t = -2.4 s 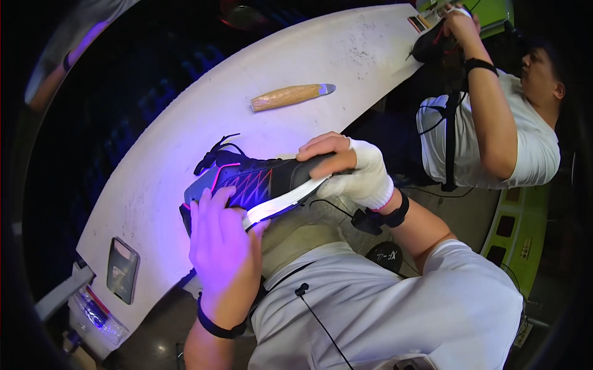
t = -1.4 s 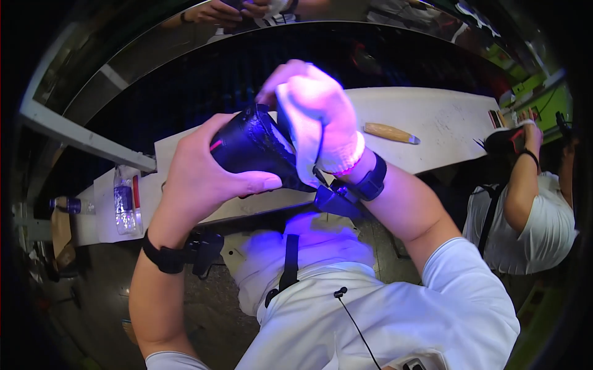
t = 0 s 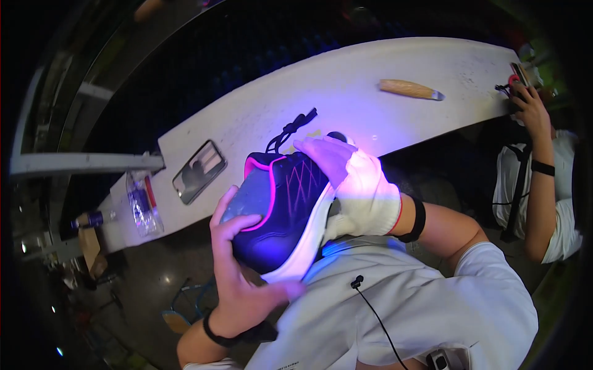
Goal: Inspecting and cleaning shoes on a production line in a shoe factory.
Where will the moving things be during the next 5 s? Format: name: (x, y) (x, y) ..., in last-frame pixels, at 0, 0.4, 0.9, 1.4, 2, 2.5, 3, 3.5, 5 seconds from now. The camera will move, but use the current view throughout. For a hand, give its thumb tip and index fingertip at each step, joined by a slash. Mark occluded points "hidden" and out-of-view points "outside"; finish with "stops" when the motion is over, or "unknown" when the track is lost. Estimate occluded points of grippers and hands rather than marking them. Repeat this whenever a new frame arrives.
black sneaker with pink trim and white sole: (283, 208) (274, 206) (431, 148) hidden hidden hidden hidden hidden hidden
black sneaker upper with pink trim: hidden hidden (357, 2) (357, 2) (337, 18) (288, 102) (271, 154) (268, 143) (307, 209)
white shoe sole: hidden hidden hidden hidden hidden hidden hidden (435, 66) (337, 259)
left hand: (306, 289)/(255, 208) (292, 273)/(235, 205) (418, 194)/(440, 142) (306, 224)/(277, 205) (273, 235)/(267, 239) (198, 115)/(234, 86) (324, 156)/(271, 129) (312, 164)/(307, 137) (330, 279)/(275, 262)
right hand: (313, 235)/(304, 145) (321, 260)/(300, 149) (477, 185)/(463, 138) unknown

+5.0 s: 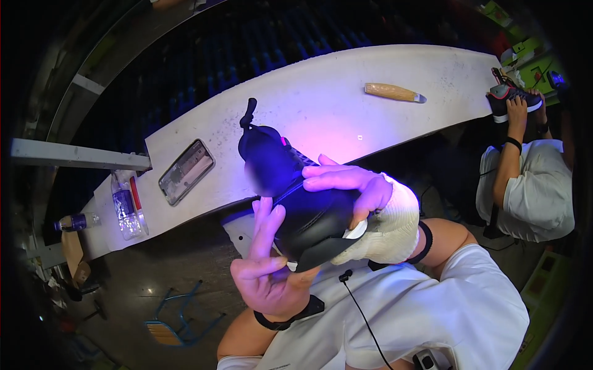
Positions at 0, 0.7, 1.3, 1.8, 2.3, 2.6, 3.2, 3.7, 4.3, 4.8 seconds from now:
black sneaker upper with pink trim: (298, 203) (252, 207) (235, 218) (242, 211) (326, 151) (329, 162) (352, 156) (339, 145) (283, 153) (248, 129)
white shoe sole: (334, 248) (274, 242) (250, 243) (259, 229) (348, 187) (350, 206) (370, 185) (354, 162) (351, 122) (298, 77)
left hand: (326, 271)/(270, 256) (253, 277)/(225, 230) (242, 280)/(213, 232) (255, 244)/(203, 211) (313, 217)/(310, 181) (344, 213)/(315, 190) (358, 195)/(335, 173) (337, 172)/(331, 150) (308, 188)/(256, 99) (281, 153)/(234, 110)
right hand: (331, 260)/(356, 220) (288, 225)/(291, 204) (274, 209)/(276, 193) (269, 212)/(273, 207) (378, 241)/(367, 134) (381, 253)/(362, 157) (398, 197)/(402, 151) (381, 173)/(385, 158) (355, 92)/(308, 76) (296, 22)/(258, 39)

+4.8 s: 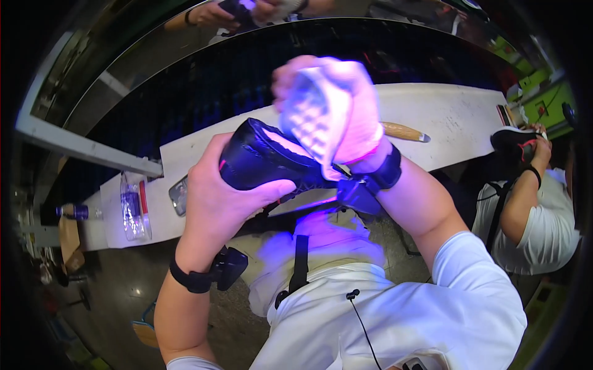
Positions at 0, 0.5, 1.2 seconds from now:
black sneaker upper with pink trim: (269, 162) (312, 128) (321, 198)
white shoe sole: (317, 120) (341, 115) (340, 244)
left hand: (294, 185)/(255, 139) (342, 160)/(290, 113) (316, 286)/(310, 190)
right hand: (321, 68)/(285, 78) (317, 97)/(300, 90) (339, 247)/(353, 160)

